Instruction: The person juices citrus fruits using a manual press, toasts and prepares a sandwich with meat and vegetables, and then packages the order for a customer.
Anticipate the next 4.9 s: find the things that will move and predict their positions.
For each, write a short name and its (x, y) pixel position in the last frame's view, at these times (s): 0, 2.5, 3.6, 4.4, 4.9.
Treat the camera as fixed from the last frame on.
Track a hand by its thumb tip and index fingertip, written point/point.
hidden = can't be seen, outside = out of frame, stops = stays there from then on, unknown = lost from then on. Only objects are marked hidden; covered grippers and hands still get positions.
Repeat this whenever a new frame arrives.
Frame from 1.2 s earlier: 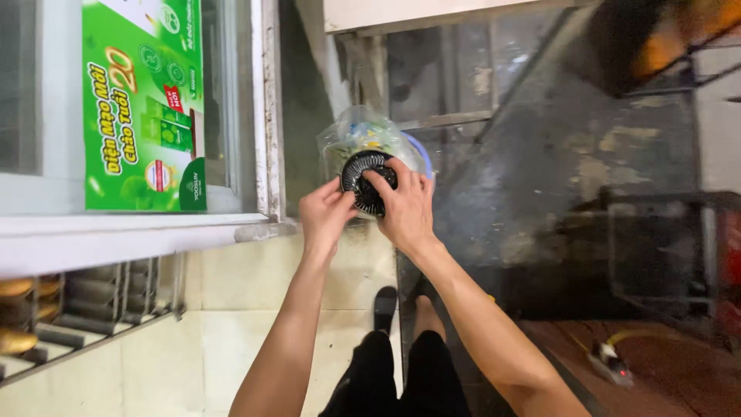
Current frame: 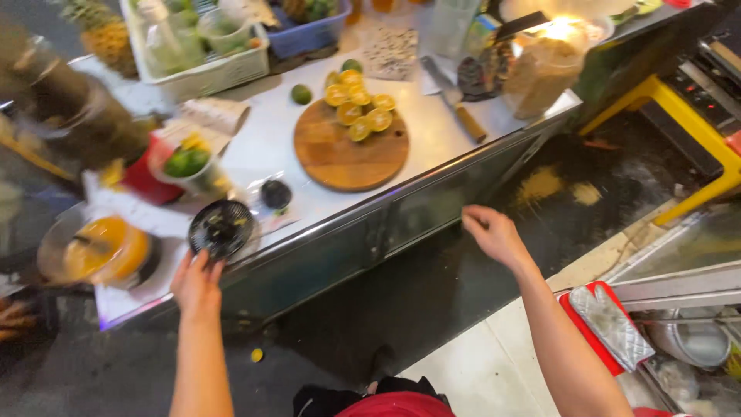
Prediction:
steel sandwich press with hinged lid: (716, 75) (716, 75) (723, 76) outside outside
left hand: (202, 254)/(192, 246) (713, 6)/(704, 10) (725, 68)/(708, 63) outside unknown
right hand: (464, 219)/(465, 206) outside outside outside outside

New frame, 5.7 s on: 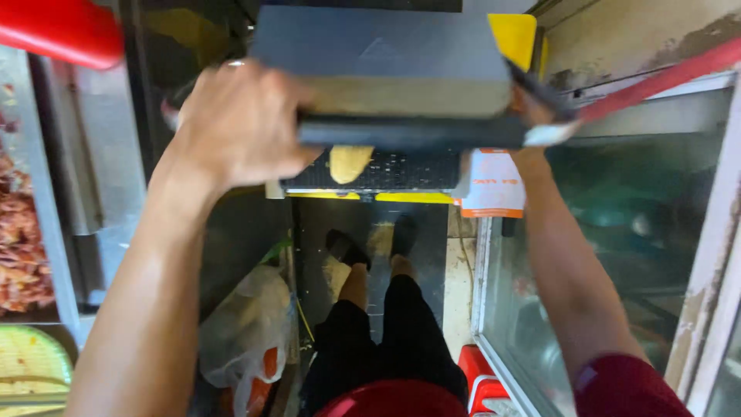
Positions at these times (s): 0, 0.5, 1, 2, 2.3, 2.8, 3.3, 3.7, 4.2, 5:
steel sandwich press with hinged lid: (382, 72) (363, 119) (371, 133) (371, 133) (371, 133) (376, 137) (407, 81) (381, 128) (371, 122) (353, 172)
orange-handled basting brush: (448, 118) (491, 87) stops
toasted baguette sandwich: (350, 162) hidden hidden hidden hidden hidden (351, 126) (387, 205) (421, 241) (216, 372)
white and orange paper sleeve: (493, 183) (495, 165) (526, 195) outside (324, 335) (339, 239) (324, 120) (340, 195) (346, 231) outside
metal tongs: hidden hidden hidden outside (126, 350) (415, 307) (366, 199) (417, 270) (487, 303) (293, 413)
left hand: (293, 150)/(301, 129) (326, 244)/(323, 222) (503, 274)/(469, 215) outside (307, 364)/(296, 356) (319, 251)/(315, 237) (290, 143)/(278, 128) (328, 227)/(297, 221) (347, 243)/(328, 230) outside
right hand: (498, 109)/(511, 95) (508, 205)/(522, 212) (550, 203)/(548, 181) outside/(59, 394) (201, 358)/(206, 337) (438, 323)/(427, 319) (369, 223)/(366, 217) (436, 296)/(431, 280) (524, 330)/(509, 309) (350, 402)/(321, 366)

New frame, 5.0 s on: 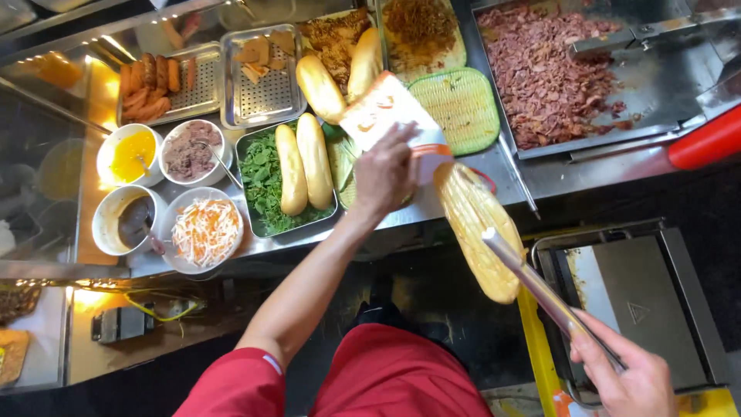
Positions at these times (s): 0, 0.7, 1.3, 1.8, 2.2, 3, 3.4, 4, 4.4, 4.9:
toasted baguette sandwich: (478, 232) (417, 143) (414, 158) stops
white and orange paper sleeve: (394, 125) (412, 130) (415, 137) stops
metal tongs: (553, 301) (481, 223) hidden hidden hidden hidden hidden hidden (547, 112) (547, 112)
clear plastic carry bag: hidden hidden hidden hidden hidden outside (510, 268) (418, 237) (454, 246) (525, 299)
left hand: (418, 157)/(416, 160) (428, 165)/(426, 158) (465, 209)/(464, 204) outside outside outside (540, 236)/(551, 229) (397, 219)/(399, 222) (340, 185)/(394, 171) (536, 271)/(529, 262)
right hand: (579, 340)/(579, 314) (506, 234)/(502, 229) (701, 218)/(729, 215) unknown

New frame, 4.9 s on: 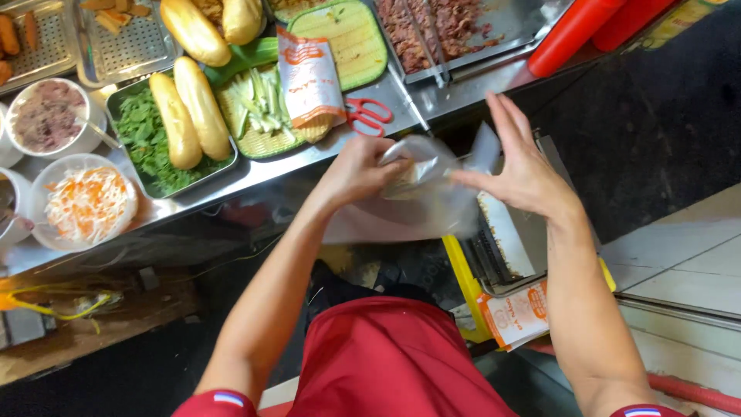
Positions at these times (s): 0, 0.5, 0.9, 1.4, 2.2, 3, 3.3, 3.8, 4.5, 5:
toasted baguette sandwich: (313, 98) (313, 98) (313, 98) (313, 98) (313, 98) (313, 98) (313, 98) (313, 98) (320, 93) (166, 379)
white and orange paper sleeve: (310, 79) (310, 79) (310, 79) (310, 79) (310, 79) (310, 79) (310, 79) (310, 79) (319, 70) (132, 370)
clear plastic carry bag: (411, 195) (373, 108) (386, 167) (328, 228) (441, 189) (258, 220) (208, 225) (202, 190) (153, 284) outside
left hand: (415, 167)/(413, 164) (337, 170)/(360, 149) (346, 176)/(345, 188) (316, 215)/(317, 219) (455, 219)/(456, 217) (237, 223)/(231, 230) (130, 244)/(130, 247) (195, 188)/(177, 188) (88, 307)/(94, 311) outside
right hand: (451, 177)/(479, 103) (432, 104)/(419, 101) (417, 201)/(408, 190) (447, 217)/(447, 217) (426, 217)/(431, 209) (293, 188)/(295, 186) (267, 180)/(273, 172) (226, 185)/(182, 144) (329, 88)/(345, 100) (122, 348)/(133, 358)

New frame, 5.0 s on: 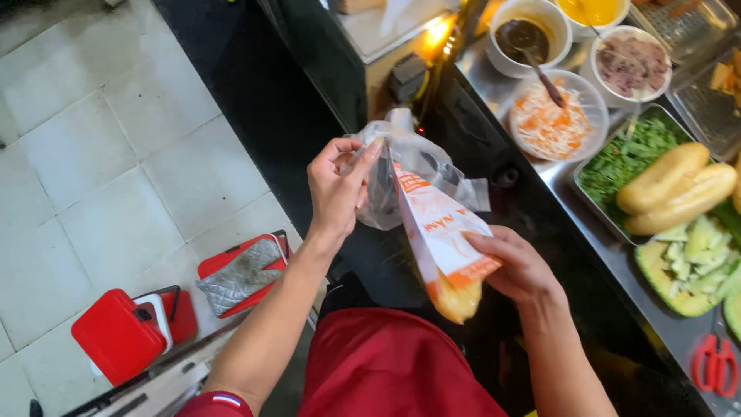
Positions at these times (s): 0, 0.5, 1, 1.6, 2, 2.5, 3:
toasted baguette sandwich: (449, 272) (218, 46) outside outside outside outside outside
white and orange paper sleeve: (440, 232) (238, 31) outside outside outside outside outside
clear plastic carry bag: (411, 174) (241, 46) outside outside outside outside outside
left hand: (374, 148)/(365, 154) (260, 76)/(252, 67) outside outside outside outside outside
right hand: (482, 236)/(462, 238) (274, 77)/(273, 62) outside outside outside outside outside

